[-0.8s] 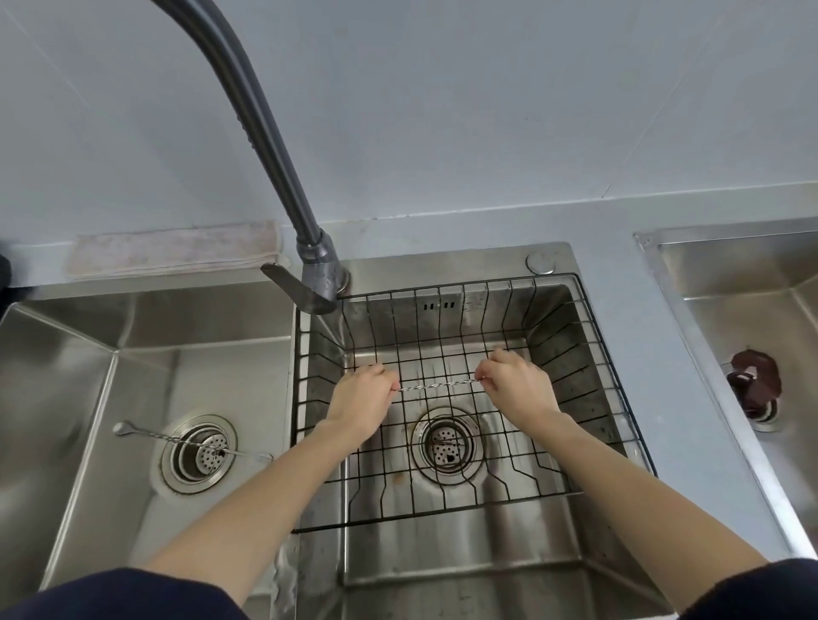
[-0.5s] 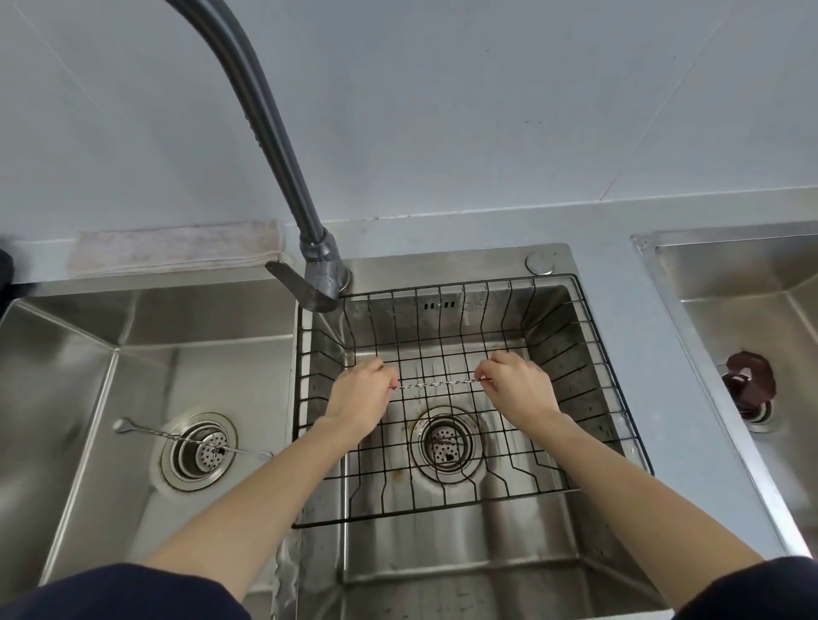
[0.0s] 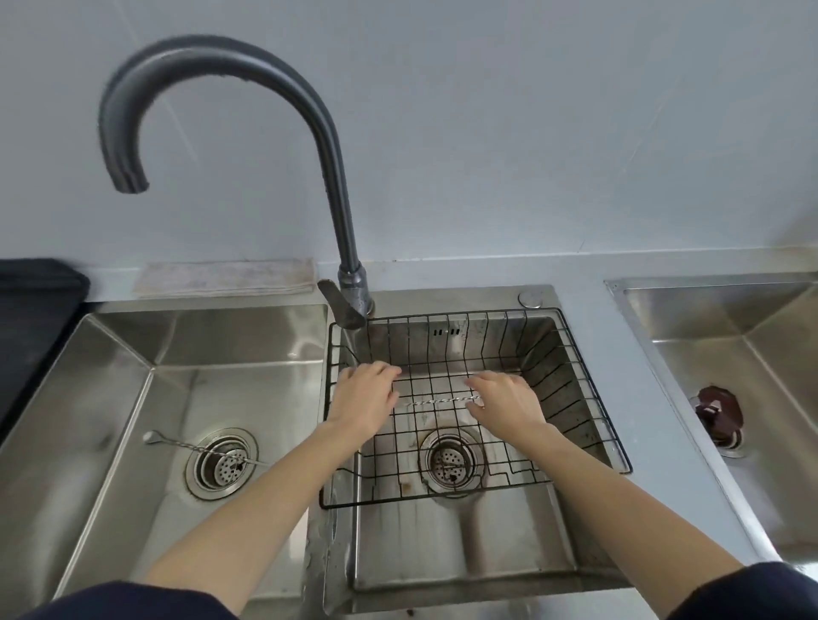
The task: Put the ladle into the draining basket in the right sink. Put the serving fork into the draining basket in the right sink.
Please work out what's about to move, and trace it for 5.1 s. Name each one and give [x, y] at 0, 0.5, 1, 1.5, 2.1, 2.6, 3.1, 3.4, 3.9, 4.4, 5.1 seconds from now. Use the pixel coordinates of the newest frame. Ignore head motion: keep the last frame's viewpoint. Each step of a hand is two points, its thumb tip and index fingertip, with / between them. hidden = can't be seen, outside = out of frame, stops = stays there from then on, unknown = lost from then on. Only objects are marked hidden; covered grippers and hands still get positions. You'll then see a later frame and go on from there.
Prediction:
long twisted metal serving fork: [215, 453] [215, 453] [215, 453] [215, 453] [212, 452] [211, 456] [189, 434] [177, 422] [238, 436] [344, 435] [445, 423]
left hand: [396, 382]/[400, 356] [282, 409]/[276, 357] [172, 434]/[172, 379] [164, 446]/[176, 411] [192, 447]/[206, 432] [193, 441]/[201, 439] [167, 418]/[176, 418] [151, 409]/[167, 405] [204, 426]/[214, 423] [297, 424]/[306, 418] [396, 418]/[403, 414]
right hand: [465, 397]/[463, 377] [343, 404]/[342, 361] [236, 419]/[243, 382] [232, 438]/[238, 417] [258, 456]/[258, 449] [257, 453]/[260, 449] [233, 425]/[238, 422] [232, 409]/[236, 405] [296, 418]/[298, 416] [421, 415]/[421, 410] [516, 405]/[505, 404]

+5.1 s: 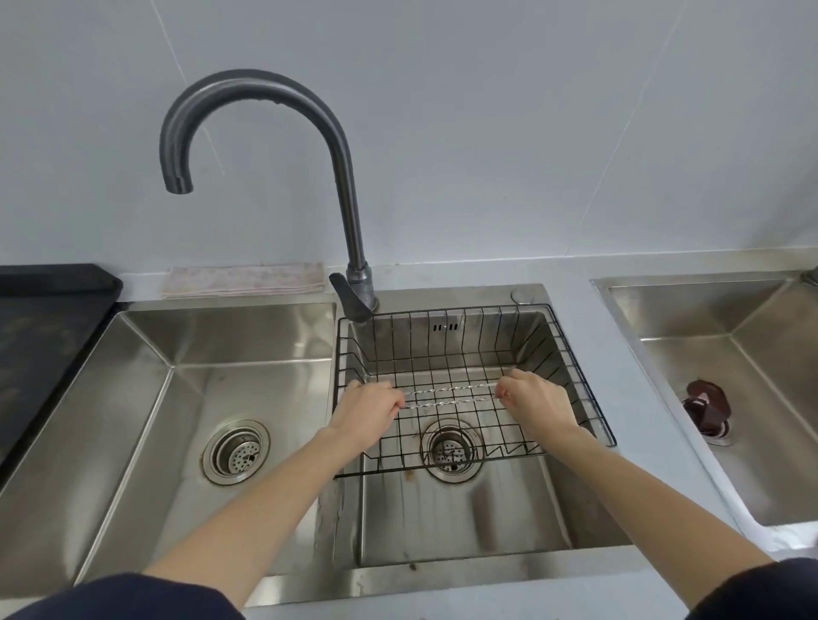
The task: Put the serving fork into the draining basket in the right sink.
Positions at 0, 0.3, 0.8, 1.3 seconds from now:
left hand: [399, 398]/[405, 396] [404, 402]/[409, 404] [404, 411]/[407, 413] [397, 403]/[402, 408]
right hand: [508, 386]/[498, 387] [505, 396]/[496, 399] [503, 404]/[491, 407] [502, 397]/[488, 398]

